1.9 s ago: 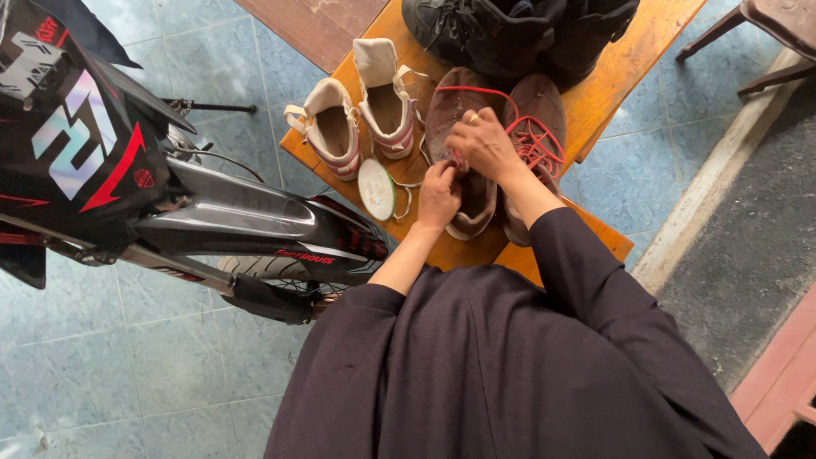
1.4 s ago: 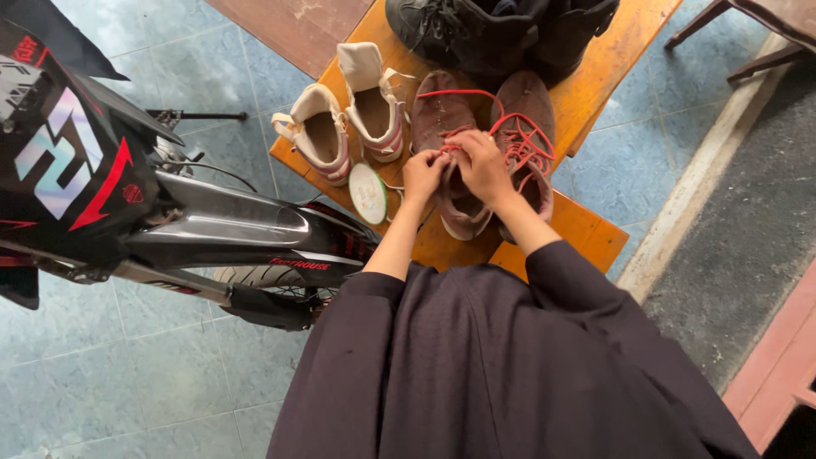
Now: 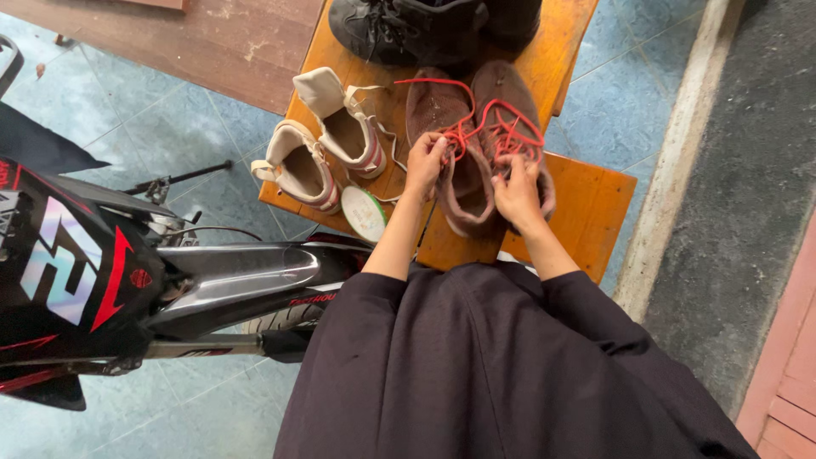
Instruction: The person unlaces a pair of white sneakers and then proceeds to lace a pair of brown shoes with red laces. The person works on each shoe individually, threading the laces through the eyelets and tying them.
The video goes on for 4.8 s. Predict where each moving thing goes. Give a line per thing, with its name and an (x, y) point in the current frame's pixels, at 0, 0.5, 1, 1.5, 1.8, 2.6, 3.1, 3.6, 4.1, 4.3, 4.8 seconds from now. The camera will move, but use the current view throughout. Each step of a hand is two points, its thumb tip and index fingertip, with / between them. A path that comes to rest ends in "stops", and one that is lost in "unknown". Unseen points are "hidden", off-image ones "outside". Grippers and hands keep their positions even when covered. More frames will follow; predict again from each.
brown suede shoe: (514, 142) (529, 151) (522, 161) stops
left hand: (444, 139)/(447, 141) (454, 139)/(456, 140) (444, 130)/(446, 132) (443, 142)/(441, 143) (445, 144)/(442, 147) (429, 137)/(429, 143) (420, 116)/(427, 126) (432, 142)/(434, 149) (399, 125)/(404, 128) (403, 114)/(407, 116) (418, 136)/(393, 136)
right hand: (495, 178)/(501, 159) (502, 176)/(506, 156) (493, 180)/(497, 158) (501, 140)/(503, 129) (453, 155)/(458, 150) (453, 155)/(458, 152) (467, 148)/(466, 138) (481, 159)/(487, 152) stops

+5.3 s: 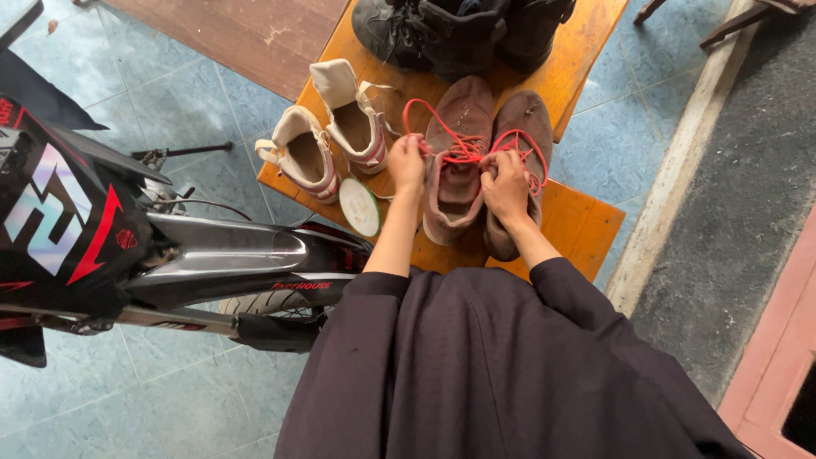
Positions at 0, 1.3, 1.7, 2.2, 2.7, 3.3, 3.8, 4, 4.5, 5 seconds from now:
red shoelace: (458, 149) (441, 145) (440, 146) (463, 151) (464, 149) (453, 153) (450, 152) (453, 154) (480, 152) (459, 149)
left hand: (415, 137)/(424, 138) (434, 151)/(435, 156) (401, 130)/(409, 133) (454, 163)/(438, 149) (434, 156)/(422, 160) (442, 159)/(429, 163) (440, 167)/(432, 164) (429, 163)/(425, 165) (452, 169)/(447, 149) (398, 103)/(405, 104)
right hand: (489, 173)/(486, 165) (442, 163)/(448, 159) (449, 173)/(451, 171) (495, 147)/(495, 142) (494, 165)/(498, 164) (473, 140)/(471, 94) (457, 167)/(454, 152) (466, 162)/(468, 157) (555, 99)/(545, 91) (502, 145)/(509, 126)

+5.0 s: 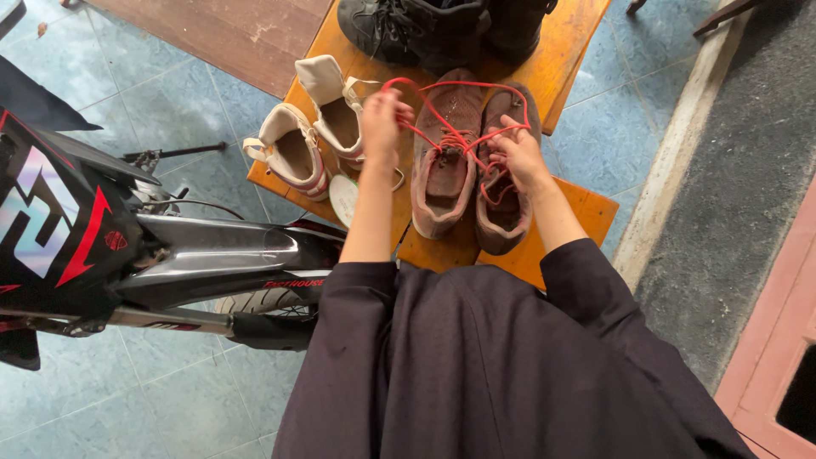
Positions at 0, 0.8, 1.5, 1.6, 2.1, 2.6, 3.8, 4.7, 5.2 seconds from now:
left hand: (390, 94)/(397, 95) (438, 152)/(438, 149) (424, 158)/(420, 155) (420, 157)/(417, 156) (422, 155)/(414, 154) (483, 163)/(462, 161) (465, 163)/(469, 154) (464, 160)/(464, 156) (463, 162)/(471, 154)
right hand: (497, 134)/(504, 114) (486, 124)/(496, 91) (483, 159)/(488, 148) (483, 161)/(491, 146) (483, 158)/(492, 145) (486, 157)/(487, 146) (471, 147)/(474, 155) stops

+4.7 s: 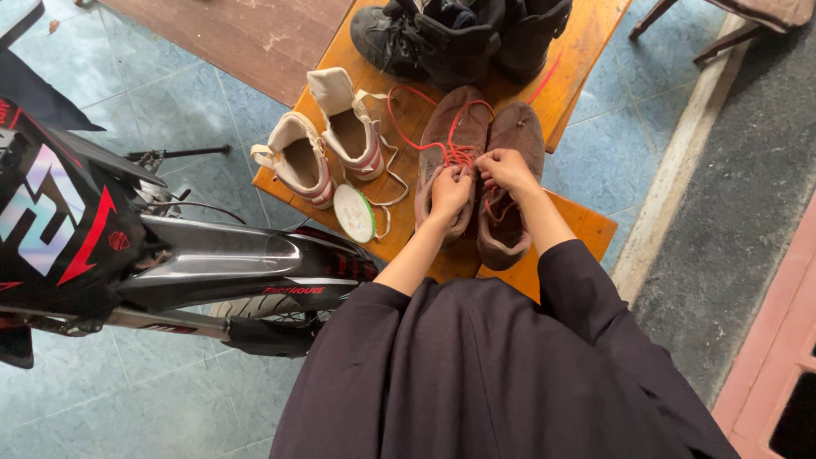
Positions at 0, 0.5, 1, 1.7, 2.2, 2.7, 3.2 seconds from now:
right hand: (480, 161)/(480, 166) (478, 162)/(478, 167) (480, 155)/(481, 163) (477, 162)/(479, 166) (478, 147)/(485, 145) (476, 164)/(482, 165) (483, 152)/(486, 155)

